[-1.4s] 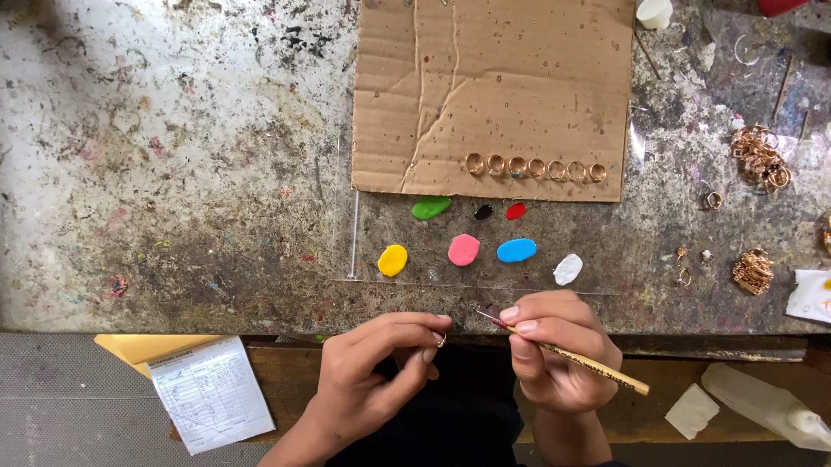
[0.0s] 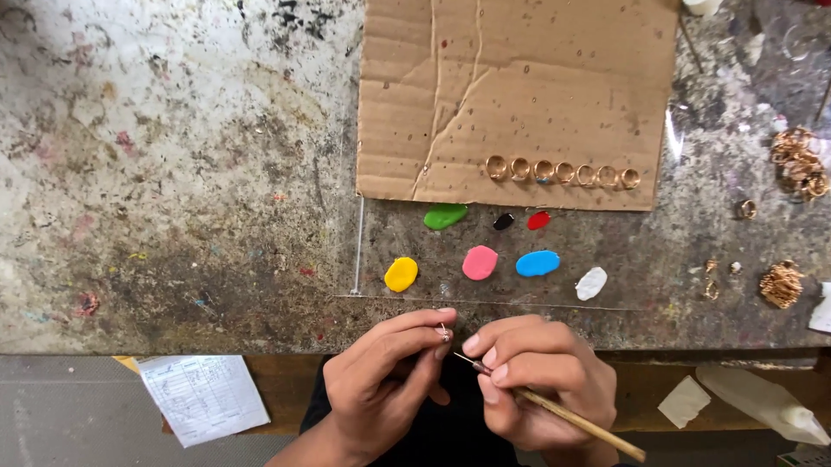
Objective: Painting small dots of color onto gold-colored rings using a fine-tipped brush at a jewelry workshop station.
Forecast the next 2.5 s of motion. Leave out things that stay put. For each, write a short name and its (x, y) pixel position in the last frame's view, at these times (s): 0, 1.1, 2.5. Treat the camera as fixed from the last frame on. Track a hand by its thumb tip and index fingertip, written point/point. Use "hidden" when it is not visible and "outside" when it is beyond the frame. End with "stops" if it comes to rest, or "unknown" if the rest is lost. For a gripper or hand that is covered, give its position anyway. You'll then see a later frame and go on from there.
fine-tipped wooden brush: (552, 407) (516, 386) (514, 387)
right hand: (486, 372)/(498, 376) (469, 362)/(480, 359) (468, 365)/(482, 360)

